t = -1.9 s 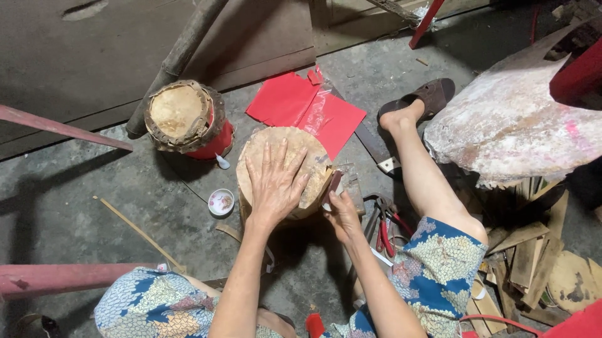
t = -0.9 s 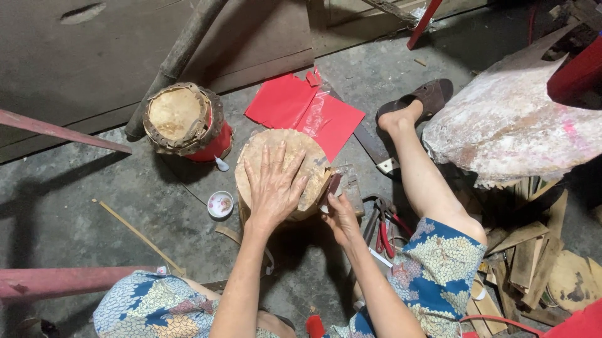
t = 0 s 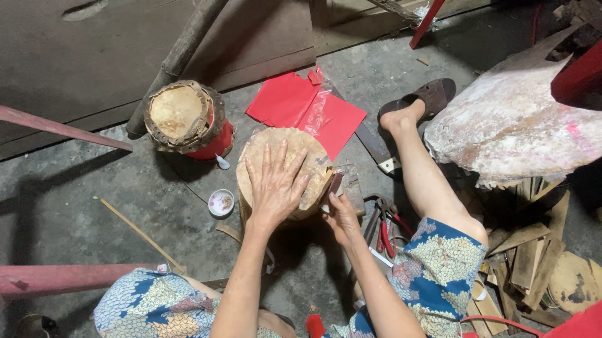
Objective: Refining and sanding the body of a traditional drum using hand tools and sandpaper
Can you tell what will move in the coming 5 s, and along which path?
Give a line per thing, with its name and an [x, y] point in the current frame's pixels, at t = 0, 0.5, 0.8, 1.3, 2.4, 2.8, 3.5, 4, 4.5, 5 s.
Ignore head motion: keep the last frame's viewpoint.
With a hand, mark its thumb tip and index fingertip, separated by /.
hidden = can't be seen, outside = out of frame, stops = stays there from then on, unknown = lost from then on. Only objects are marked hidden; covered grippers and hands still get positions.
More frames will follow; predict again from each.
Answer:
dark red sandpaper block: [332, 189] [333, 191] [327, 197] [326, 198] [327, 197] [327, 197] [327, 191] [326, 201] stops
right hand: [330, 192]/[332, 186] [327, 192]/[345, 174] [324, 201]/[334, 182] [323, 203]/[335, 184] [327, 199]/[338, 184] [326, 198]/[338, 183] [323, 194]/[337, 176] [330, 196]/[335, 185] stops

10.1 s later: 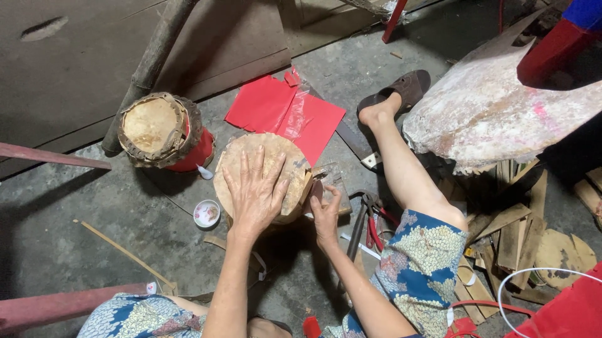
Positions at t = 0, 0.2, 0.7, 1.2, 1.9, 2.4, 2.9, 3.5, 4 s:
dark red sandpaper block: [314, 196] [311, 200] [311, 202] [312, 197] [314, 186] [322, 204] [330, 202] [325, 206] [325, 206]
left hand: [286, 183]/[283, 159] [286, 182]/[283, 158] [286, 182]/[282, 158] [286, 180]/[283, 156] [287, 181]/[285, 156] [286, 182]/[283, 157] [222, 179]/[211, 162] [231, 179]/[221, 163] [229, 180]/[222, 162]
right hand: [313, 196]/[327, 185] [312, 198]/[319, 194] [312, 202]/[316, 198] [311, 200]/[316, 193] [318, 184]/[325, 171] [323, 204]/[332, 194] [326, 204]/[337, 190] [301, 158]/[303, 137] [302, 157]/[297, 136]

